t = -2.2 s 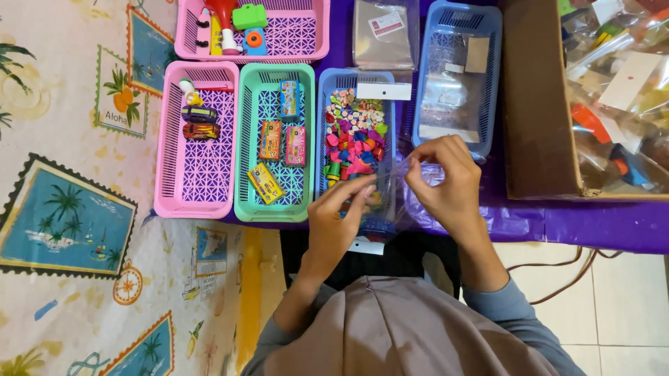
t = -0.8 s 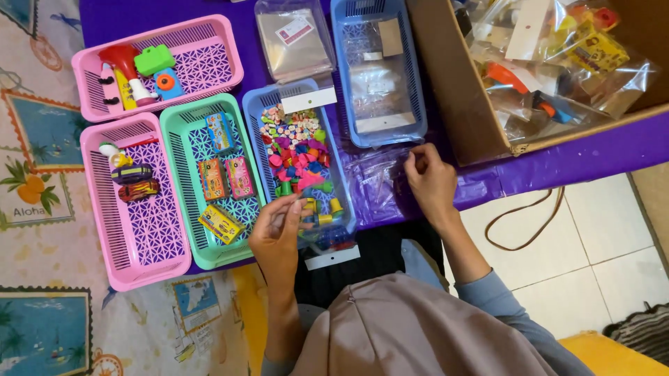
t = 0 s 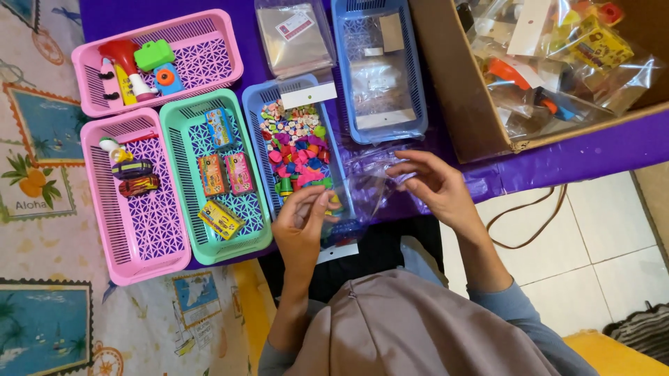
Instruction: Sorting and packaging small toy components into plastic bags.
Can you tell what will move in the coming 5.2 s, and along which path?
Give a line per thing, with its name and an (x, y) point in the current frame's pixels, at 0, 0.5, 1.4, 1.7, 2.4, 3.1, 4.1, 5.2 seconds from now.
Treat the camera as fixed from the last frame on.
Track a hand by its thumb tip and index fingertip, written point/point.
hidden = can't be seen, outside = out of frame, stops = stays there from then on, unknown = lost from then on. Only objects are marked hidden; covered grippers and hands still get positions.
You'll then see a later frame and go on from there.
clear bag with blue toy net and red toy: (337, 223) (340, 226) (345, 226) (345, 228) (349, 229) (356, 227) (396, 221) (407, 231)
left hand: (327, 197)/(324, 187) (319, 200)/(317, 193) (316, 206)/(328, 211) (317, 210)/(326, 218) (316, 222)/(330, 229) (336, 235)/(334, 226) (402, 225)/(397, 177) (388, 197)/(396, 194)
right hand: (404, 182)/(398, 150) (367, 195)/(360, 186) (379, 200)/(370, 210) (381, 204)/(370, 216) (397, 208)/(377, 217) (398, 202)/(381, 215) (411, 217)/(408, 219) (433, 194)/(422, 193)

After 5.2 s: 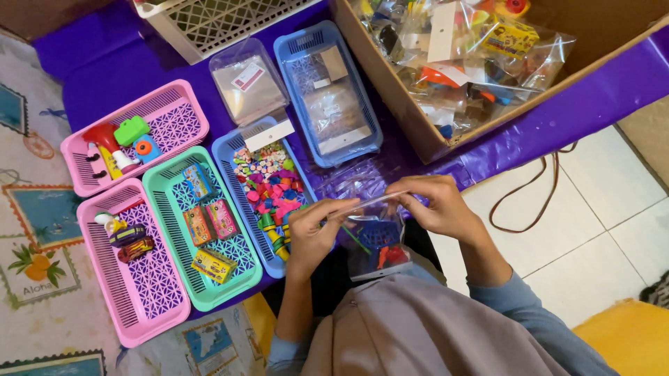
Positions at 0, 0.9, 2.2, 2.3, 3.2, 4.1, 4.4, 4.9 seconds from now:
clear bag with blue toy net and red toy: (374, 236) (355, 232) (348, 246) (345, 249) (335, 240) (332, 196) (336, 202) (387, 143)
left hand: (350, 208)/(356, 204) (340, 221)/(346, 221) (326, 243)/(332, 245) (321, 241)/(329, 243) (290, 229)/(304, 225) (235, 200)/(242, 187) (261, 196)/(268, 186) (280, 185)/(288, 177)
right hand: (392, 196)/(381, 198) (356, 216)/(350, 227) (337, 238)/(336, 252) (335, 238)/(334, 251) (330, 251)/(311, 215) (343, 214)/(337, 175) (352, 206)/(338, 181) (421, 154)/(414, 143)

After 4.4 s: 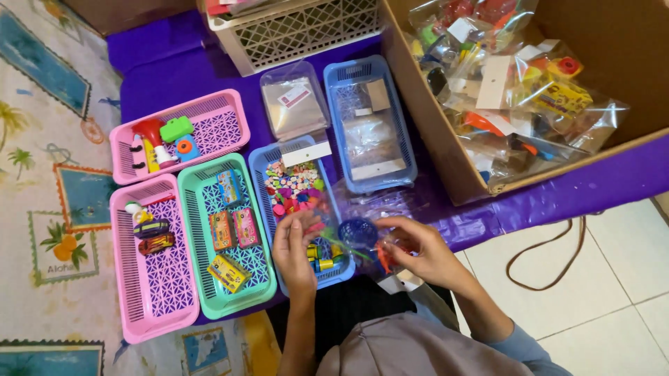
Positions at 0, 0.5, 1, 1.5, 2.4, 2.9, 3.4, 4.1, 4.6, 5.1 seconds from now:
clear bag with blue toy net and red toy: (364, 236) (428, 190) (542, 74) (479, 119) stops
clear plastic bag with white header: (308, 162) (308, 162) (308, 162) (308, 162) (309, 155) (322, 178) (301, 239) (346, 227) (330, 260) (294, 261)
left hand: (295, 221)/(302, 212) (316, 212)/(324, 206) (309, 211)/(316, 202) (293, 213)/(301, 204) (244, 245)/(254, 235) (270, 242)/(281, 233) (277, 234)/(293, 222) (350, 262)/(314, 225) (299, 267)/(288, 252) (244, 271)/(253, 269)
right hand: (385, 246)/(374, 219) (470, 210)/(465, 199) (576, 128)/(576, 91) (482, 154)/(475, 137) (303, 175)/(295, 164) (313, 182)/(293, 170) (315, 274)/(314, 282) (322, 254)/(326, 221) (308, 255)/(314, 253) (256, 261)/(252, 253)

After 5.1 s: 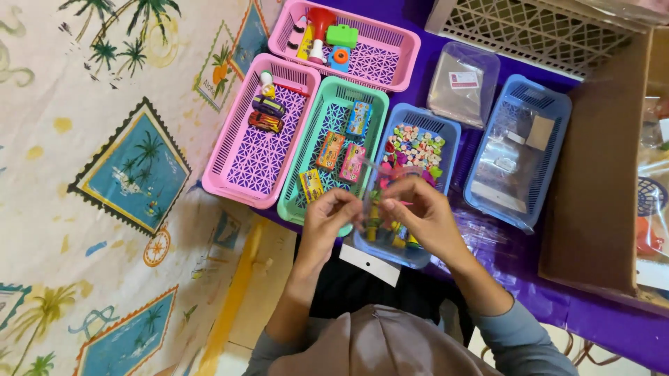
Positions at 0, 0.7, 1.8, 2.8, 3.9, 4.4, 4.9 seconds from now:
clear plastic bag with white header: (380, 221) (277, 175) (263, 181) (331, 199) (327, 222) (317, 207) (296, 197)
yellow and white toy duck: (269, 91) (269, 91) (268, 88) (345, 154) (334, 178) (336, 204) (316, 206)
left hand: (359, 202)/(361, 205) (256, 177)/(258, 176) (248, 179)/(247, 176) (315, 186)/(315, 184) (328, 200)/(322, 175) (317, 202)/(315, 174) (309, 211)/(305, 177)
right hand: (384, 203)/(383, 193) (300, 108)/(292, 96) (274, 95)/(268, 77) (351, 153)/(347, 143) (339, 183)/(342, 171) (331, 181)/(338, 186) (303, 192)/(300, 194)

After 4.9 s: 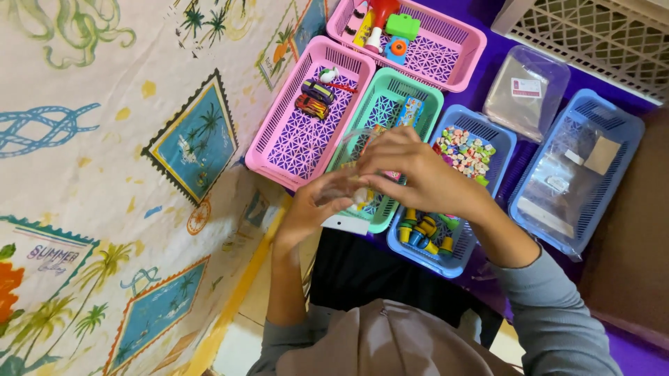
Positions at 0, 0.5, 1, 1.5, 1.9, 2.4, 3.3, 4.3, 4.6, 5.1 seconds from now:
clear plastic bag with white header: (353, 186) (297, 173) (283, 162) (299, 163) (348, 166) (400, 189) (412, 210) (338, 174) (315, 166) (311, 165)
yellow and white toy duck: (363, 196) (313, 184) (293, 172) (309, 172) (347, 179) (404, 204) (417, 226) (340, 191) (325, 180) (321, 178)
thin red stick: (344, 88) (344, 88) (337, 78) (328, 64) (387, 124) (459, 173) (436, 206) (343, 170) (322, 158) (321, 155)
left hand: (357, 201)/(356, 166) (301, 179)/(307, 171) (283, 168)/(283, 157) (301, 168)/(299, 155) (344, 174)/(340, 159) (403, 207)/(403, 186) (418, 224)/(423, 201) (334, 185)/(333, 167) (314, 171)/(317, 157) (309, 172)/(313, 158)
right hand: (362, 182)/(359, 183) (359, 86)/(356, 89) (350, 83)/(352, 81) (354, 86)/(358, 81) (430, 130)/(432, 121) (501, 170)/(507, 181) (451, 198)/(454, 206) (371, 104)/(368, 100) (339, 83)/(333, 73) (328, 80)/(329, 73)

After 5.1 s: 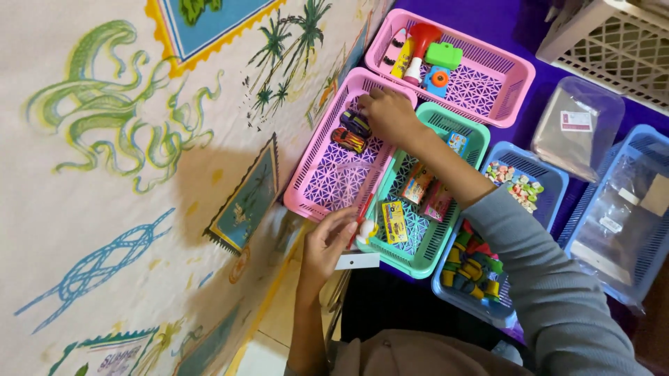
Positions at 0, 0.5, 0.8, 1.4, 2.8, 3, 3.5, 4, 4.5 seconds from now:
clear plastic bag with white header: (355, 216) (381, 223) (430, 230) (523, 281) (526, 312) (521, 311) (527, 291) (530, 299) (519, 315)
yellow and white toy duck: (367, 231) (386, 236) (434, 249) (525, 298) (515, 320) (513, 320) (515, 300) (529, 319) (526, 333)
thin red stick: (367, 207) (384, 214) (439, 221) (532, 274) hidden hidden hidden (536, 299) (532, 308)
green and white toy duck: (378, 114) (400, 128) (501, 175) (630, 283) (541, 321) (501, 306) (496, 284) (510, 304) (502, 325)
left hand: (354, 225)/(357, 208) (374, 229)/(375, 210) (426, 242)/(425, 219) (524, 296)/(524, 265) (511, 292)/(518, 268) (506, 302)/(511, 265) (508, 299)/(507, 257) (526, 312)/(520, 263) (510, 272)/(514, 268)
right hand: (364, 113)/(366, 106) (397, 140)/(387, 121) (513, 178)/(493, 168) (624, 287)/(622, 271) (547, 327)/(548, 322) (548, 325)/(546, 324) (549, 315)/(606, 239) (553, 306)/(541, 289) (544, 296)/(535, 297)

